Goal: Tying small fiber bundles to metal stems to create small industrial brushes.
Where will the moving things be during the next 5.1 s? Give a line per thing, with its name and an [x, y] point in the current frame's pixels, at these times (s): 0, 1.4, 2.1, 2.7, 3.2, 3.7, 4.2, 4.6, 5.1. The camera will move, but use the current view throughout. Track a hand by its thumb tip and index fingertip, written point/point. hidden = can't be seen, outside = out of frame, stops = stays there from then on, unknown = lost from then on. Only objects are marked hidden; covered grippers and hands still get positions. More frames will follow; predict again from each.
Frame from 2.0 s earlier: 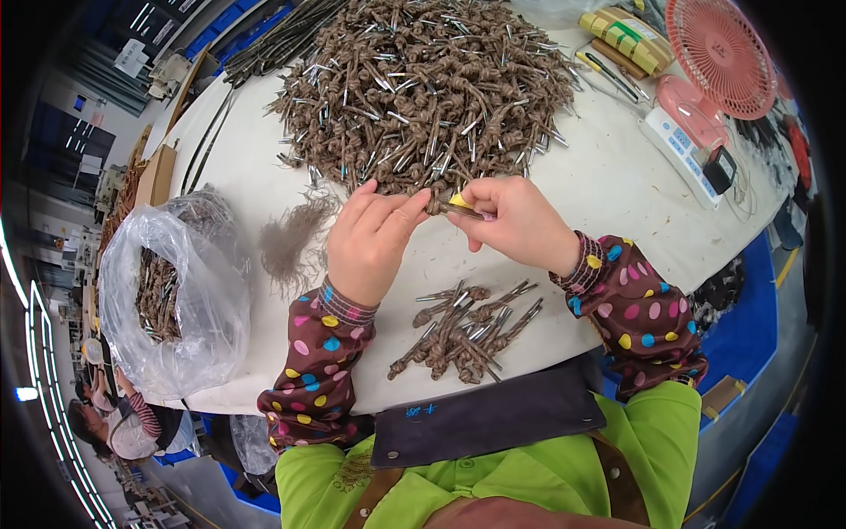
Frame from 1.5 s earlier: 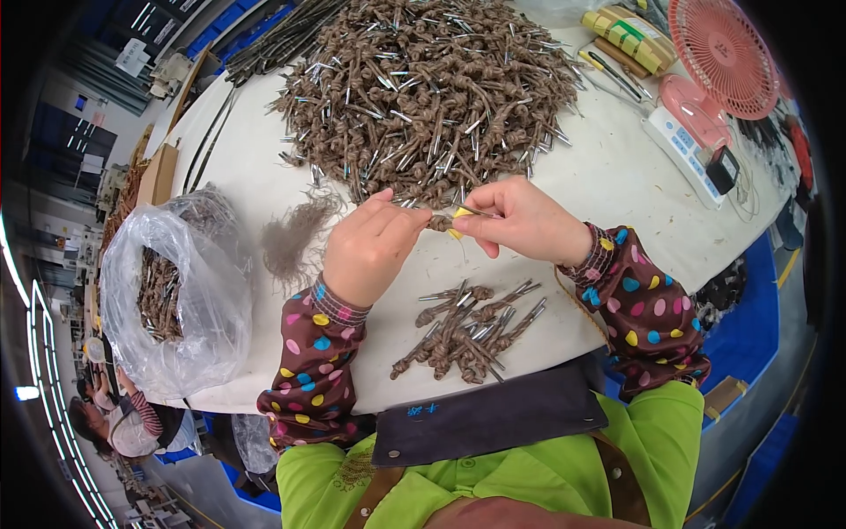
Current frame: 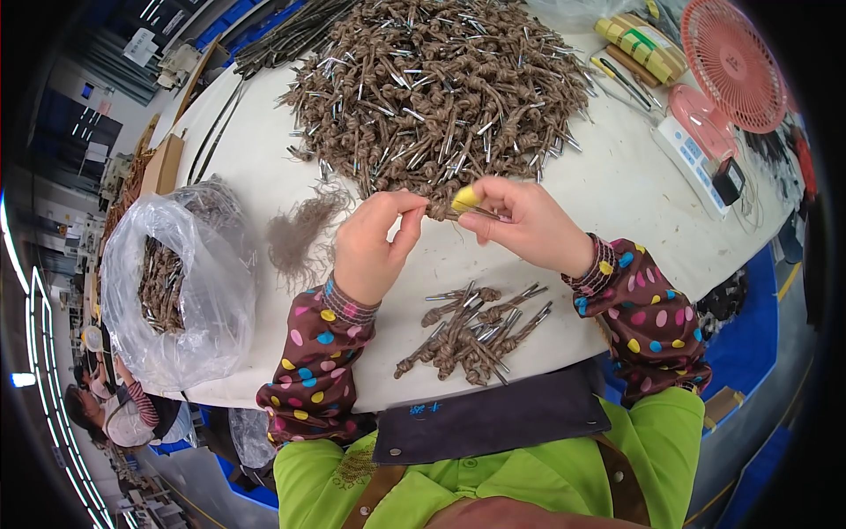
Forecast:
knotted brown cord with metal tips: [440, 209] [444, 203] [449, 220] [446, 229] [452, 244] [461, 260] [440, 224] [446, 231] [445, 234]
left hand: [418, 213]/[417, 201] [419, 208]/[414, 191] [433, 226]/[441, 210] [440, 247]/[450, 217] [441, 244]/[447, 233] [452, 249]/[457, 250] [430, 211]/[432, 209] [440, 219]/[438, 218] [439, 220]/[438, 219]
right hand: [464, 220]/[473, 217] [472, 214]/[484, 201] [466, 221]/[479, 200] [470, 222]/[478, 203] [472, 228]/[475, 203] [474, 229]/[464, 179] [460, 231]/[480, 214] stops

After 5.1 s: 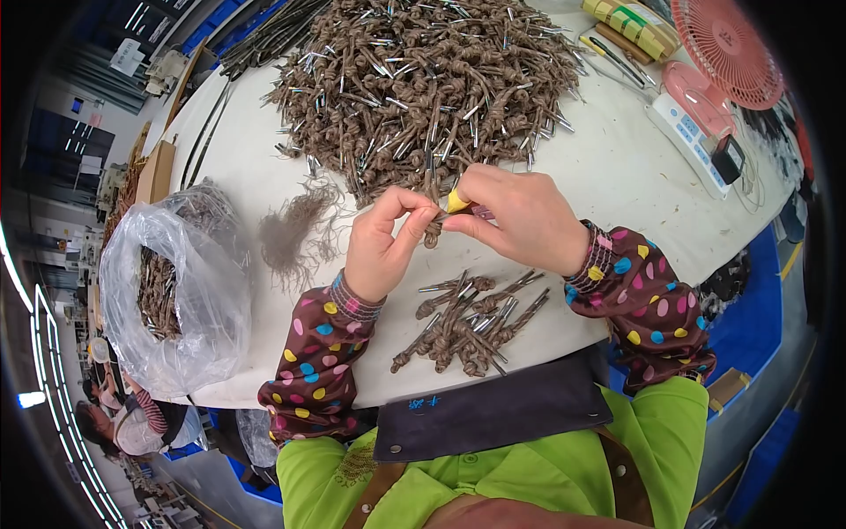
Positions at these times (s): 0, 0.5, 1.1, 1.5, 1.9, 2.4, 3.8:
small thread snips: [471, 210] [475, 181] [492, 174] [491, 176] [495, 169] [492, 171] [474, 211]
knotted brown cord with metal tips: [434, 225] [449, 226] [463, 222] [462, 222] [463, 221] [461, 231] [437, 224]
left hand: [427, 211]/[427, 209] [443, 222]/[440, 225] [427, 217]/[437, 206] [428, 230]/[436, 170] [443, 245]/[444, 181] [439, 231]/[445, 217] [428, 215]/[432, 209]
right hand: [450, 224]/[471, 205] [446, 199]/[458, 185] [464, 198]/[462, 189] [463, 196]/[462, 184] [465, 190]/[462, 179] [463, 195]/[459, 191] [451, 226]/[475, 209]

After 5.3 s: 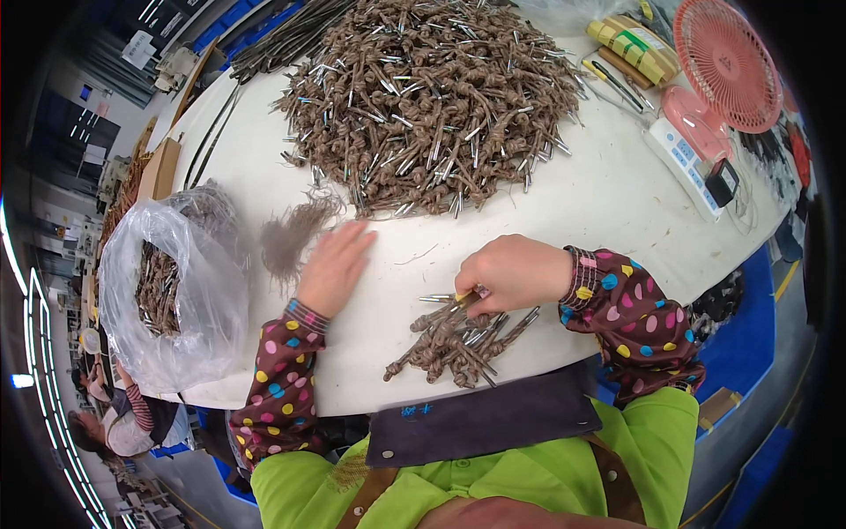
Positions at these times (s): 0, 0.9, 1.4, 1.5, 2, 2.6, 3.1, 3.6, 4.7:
small thread snips: [473, 292] [478, 208] [487, 205] [487, 205] [463, 215] [448, 219] [461, 220] [478, 210] [448, 231]
knotted brown cord with metal tips: hidden [435, 216] [432, 208] [433, 209] [425, 210] [433, 223] [432, 221] [435, 204] [453, 254]
left hand: [367, 258]/[374, 235] [419, 226]/[420, 198] [399, 221]/[405, 196] [401, 219]/[410, 201] [405, 218]/[405, 209] [418, 225]/[418, 218] [416, 222]/[416, 218] [418, 222]/[412, 190] [420, 236]/[424, 228]
right hand: [470, 309]/[471, 294] [456, 214]/[455, 193] [458, 217]/[463, 203] [457, 217]/[463, 202] [447, 222]/[453, 198] [446, 231]/[475, 218] [451, 232]/[471, 214] [452, 219]/[462, 213] [450, 241]/[473, 226]

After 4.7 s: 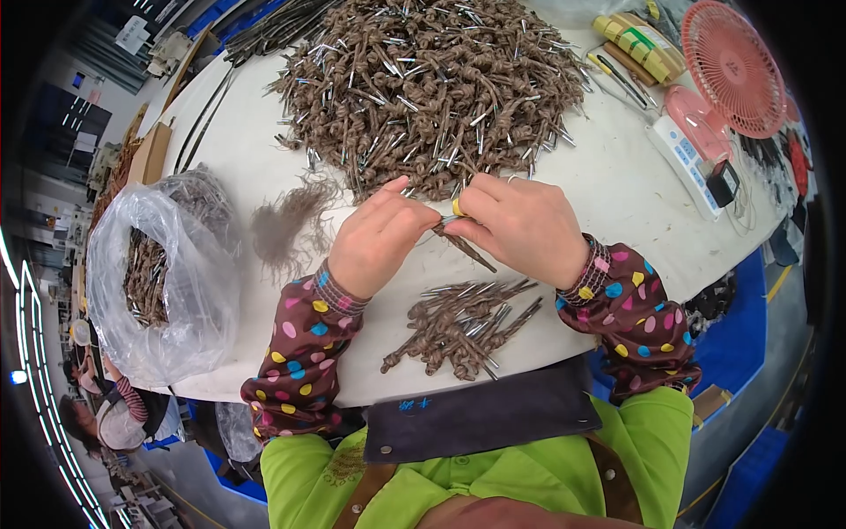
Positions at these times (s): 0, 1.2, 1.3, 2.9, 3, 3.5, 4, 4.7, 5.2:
small thread snips: [452, 218] [485, 187] [484, 187] [468, 219] [467, 219] [469, 224] [471, 215] [510, 155] [490, 171]
knotted brown cord with metal tips: [456, 242] [447, 199] [446, 199] [430, 227] [430, 227] [430, 232] [427, 215] [436, 209] [444, 208]
left hand: [422, 223]/[427, 215] [423, 218]/[436, 182] [425, 219]/[436, 185] [421, 216]/[416, 212] [421, 217]/[416, 213] [422, 219]/[418, 216] [425, 222]/[423, 200] [430, 226]/[415, 169] [426, 221]/[436, 188]
right hand: [454, 229]/[477, 214] [463, 196]/[481, 221] [462, 197]/[482, 223] [446, 228]/[475, 217] [446, 228]/[474, 218] [444, 231]/[470, 220] [443, 221]/[469, 207] [488, 160]/[497, 136] [454, 190]/[460, 170]

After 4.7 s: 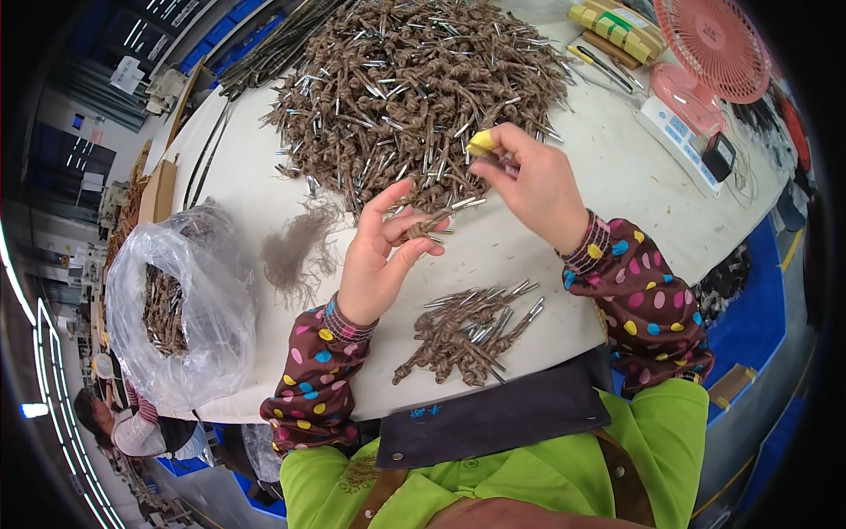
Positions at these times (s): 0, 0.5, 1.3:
small thread snips: [497, 161] [478, 179] [473, 218]
knotted brown cord with metal tips: [431, 222] [438, 220] [441, 245]
left hand: [427, 240]/[407, 186] [423, 235]/[427, 202] [433, 248]/[437, 241]
right hand: [476, 168]/[482, 144] [445, 202]/[451, 182] [444, 227]/[443, 196]

